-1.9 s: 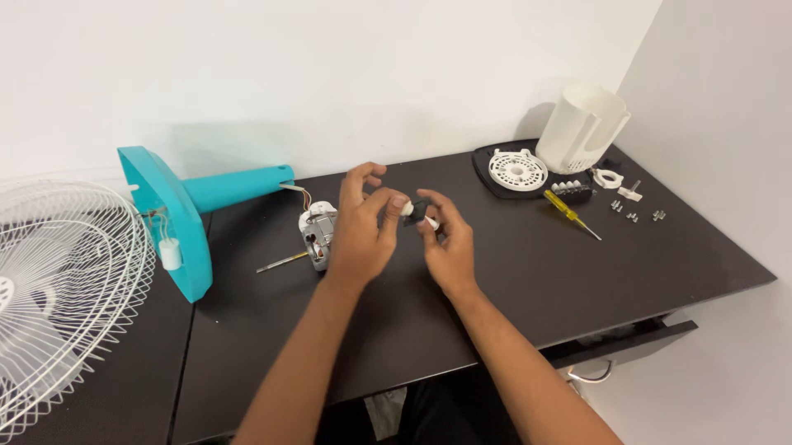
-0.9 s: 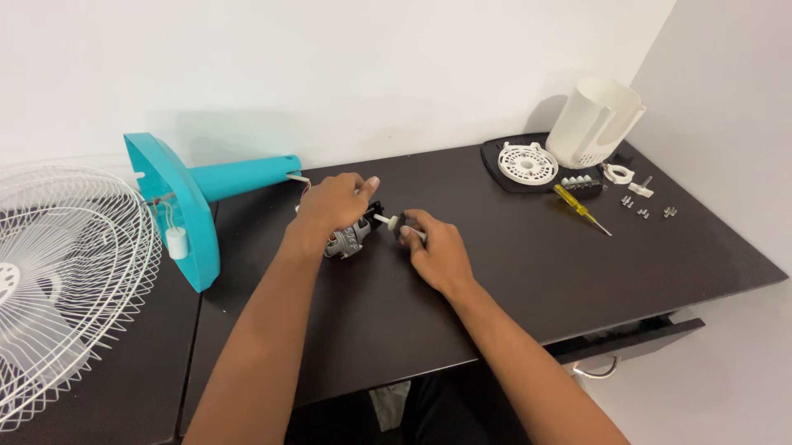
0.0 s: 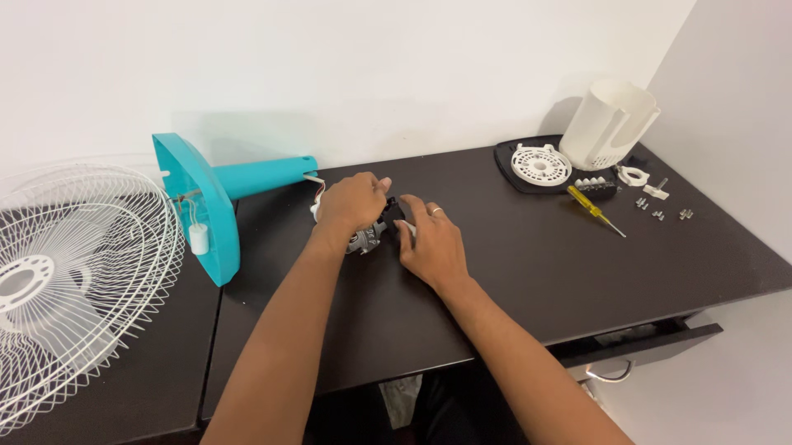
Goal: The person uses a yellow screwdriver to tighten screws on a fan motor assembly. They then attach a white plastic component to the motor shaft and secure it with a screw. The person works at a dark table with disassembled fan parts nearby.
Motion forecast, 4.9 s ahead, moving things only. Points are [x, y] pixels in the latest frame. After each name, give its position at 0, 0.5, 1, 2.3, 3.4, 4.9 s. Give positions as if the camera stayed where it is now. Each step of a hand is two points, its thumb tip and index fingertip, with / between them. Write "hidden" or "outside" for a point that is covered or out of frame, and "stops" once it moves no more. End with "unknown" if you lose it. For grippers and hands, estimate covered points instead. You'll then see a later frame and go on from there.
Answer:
left hand: [385, 181]/[375, 191] [385, 183]/[374, 192] [396, 194]/[381, 195] [389, 195]/[385, 196] [392, 195]/[384, 195] [398, 211]/[385, 189]
right hand: [400, 225]/[405, 200] [391, 224]/[397, 214] [389, 224]/[391, 215] [389, 229]/[397, 197] [454, 223]/[457, 213] [450, 229]/[451, 228]

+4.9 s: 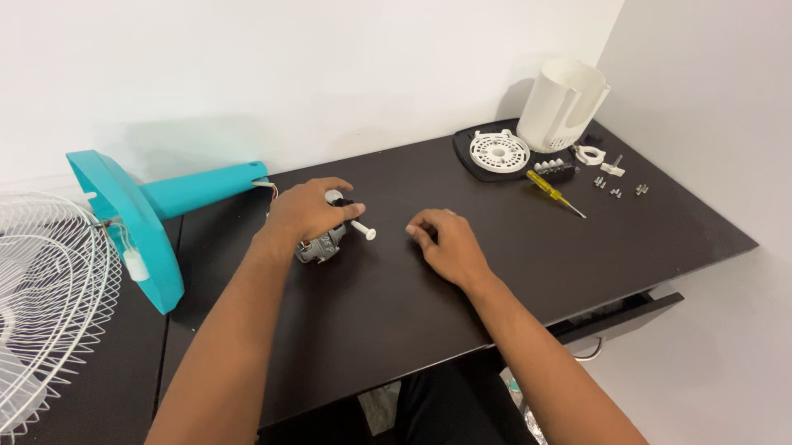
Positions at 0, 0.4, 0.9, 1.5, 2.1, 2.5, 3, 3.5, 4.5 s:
left hand: [359, 214]/[344, 192] [367, 208]/[343, 194] [368, 202]/[342, 198] [365, 190]/[341, 187] [548, 211]/[533, 207] [558, 184]/[557, 186] [532, 179]/[535, 179] [530, 176]/[532, 180] [367, 154]/[363, 153]
right hand: [413, 228]/[414, 226] [481, 200]/[483, 200] [617, 198]/[622, 187] [603, 191]/[628, 191] [606, 191]/[638, 178] [603, 190]/[621, 191] [612, 191]/[620, 194] [577, 204]/[581, 205] [384, 190]/[388, 185]

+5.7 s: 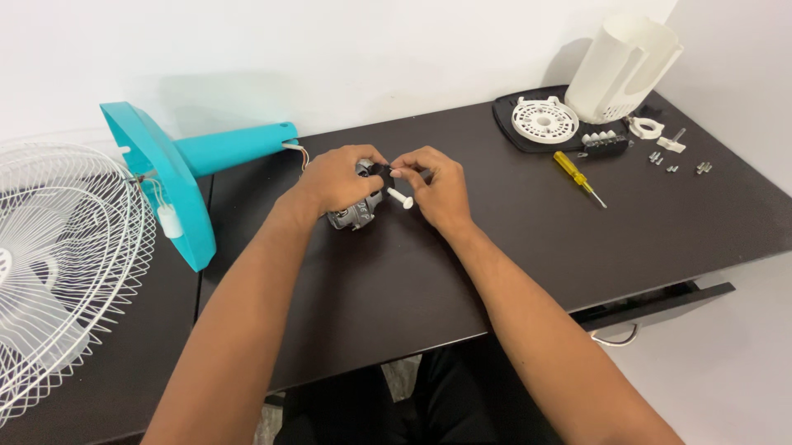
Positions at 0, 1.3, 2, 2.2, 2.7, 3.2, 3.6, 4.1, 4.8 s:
yellow screwdriver: [579, 178] [579, 178] [523, 173] [464, 172] [414, 165] [422, 152] [440, 156] [420, 172] [419, 178]
right hand: [394, 171]/[395, 165] [494, 159]/[542, 140] [510, 176]/[530, 162] [468, 169]/[467, 157] [408, 159]/[428, 159] [421, 159]/[435, 160] [423, 164]/[428, 163] [409, 175]/[412, 173] [413, 190]/[411, 176]

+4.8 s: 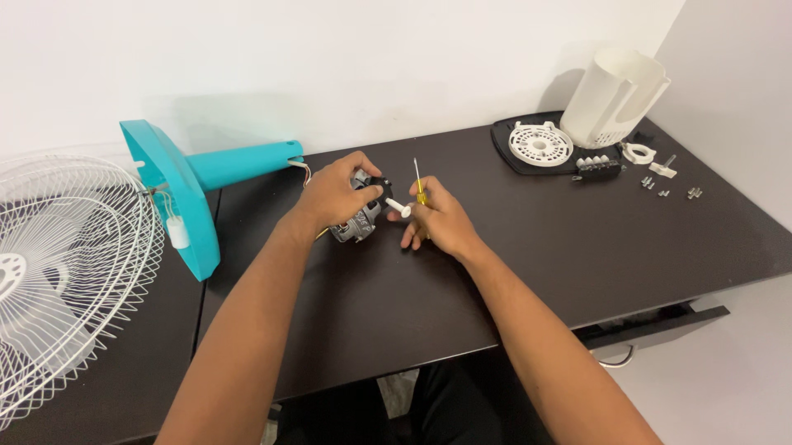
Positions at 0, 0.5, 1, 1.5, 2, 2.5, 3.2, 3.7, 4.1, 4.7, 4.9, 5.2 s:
yellow screwdriver: [421, 195] [422, 206] [423, 205] [422, 204] [418, 209] [423, 200] [422, 176] [440, 178] [447, 181] [430, 187] stops
right hand: [415, 206]/[413, 193] [413, 208]/[409, 192] [413, 210]/[407, 193] [415, 213]/[398, 190] [412, 218]/[393, 200] [414, 209]/[401, 193] [420, 176]/[422, 172] [449, 181]/[433, 155] [427, 170]/[421, 169] [415, 171]/[412, 181] [414, 172]/[407, 188] [421, 168]/[414, 187]

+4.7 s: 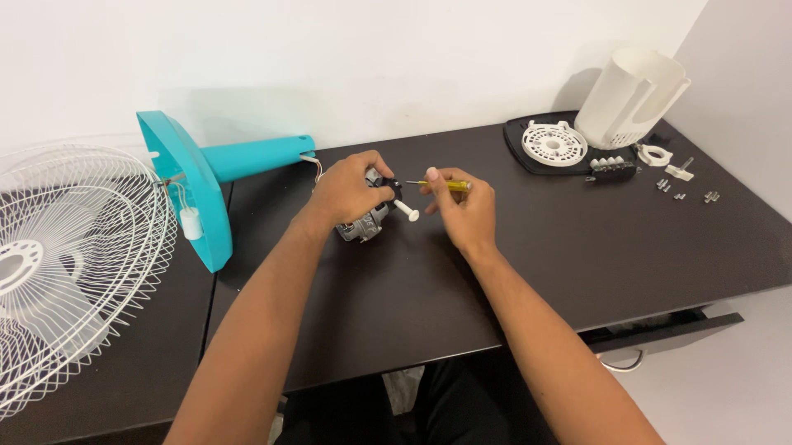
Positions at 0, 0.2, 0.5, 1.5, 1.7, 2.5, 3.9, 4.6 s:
yellow screwdriver: [443, 185] [438, 186] [442, 185] [442, 197] [418, 223] [415, 222] [417, 208] [430, 205]
left hand: [388, 198]/[381, 181] [388, 198]/[382, 181] [389, 198]/[381, 182] [392, 198]/[384, 180] [392, 196]/[379, 155] [390, 195]/[377, 147] [388, 194]/[380, 160] [391, 192]/[383, 172]
right hand: [428, 169]/[425, 179] [427, 170]/[419, 186] [434, 166]/[426, 185] [426, 188]/[431, 193] [413, 222]/[412, 206] [410, 223]/[419, 210] [402, 214]/[418, 205] [413, 195]/[431, 190]

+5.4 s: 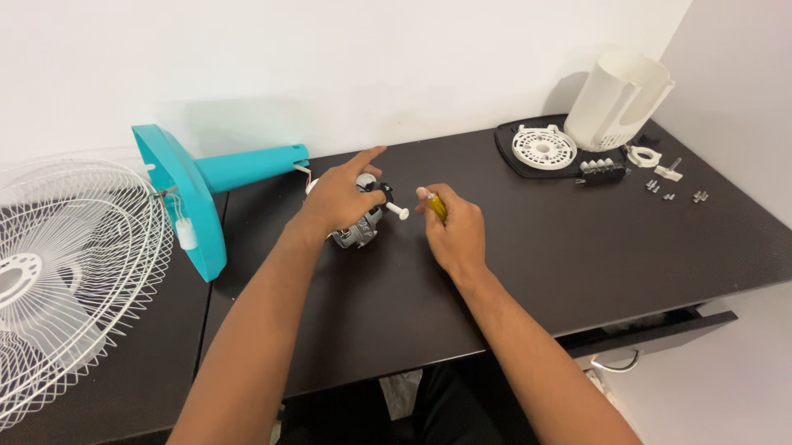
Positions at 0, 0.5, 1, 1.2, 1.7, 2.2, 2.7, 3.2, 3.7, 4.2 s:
yellow screwdriver: [434, 201] [437, 202] [438, 202] [436, 201] [432, 204] [432, 204] [422, 209] [414, 214] [410, 214] [406, 214]
left hand: [381, 200]/[382, 148] [382, 199]/[382, 177] [383, 199]/[375, 184] [385, 197]/[376, 181] [387, 196]/[377, 183] [389, 195]/[376, 185] [389, 195]/[374, 184] [389, 195]/[370, 181] stops
right hand: [423, 192]/[423, 193] [422, 191]/[422, 195] [423, 189]/[422, 196] [422, 189]/[423, 196] [418, 193]/[417, 198] [417, 193]/[419, 198] [407, 204]/[413, 200] [399, 213]/[417, 220] [397, 216]/[410, 215] [392, 216]/[408, 214]

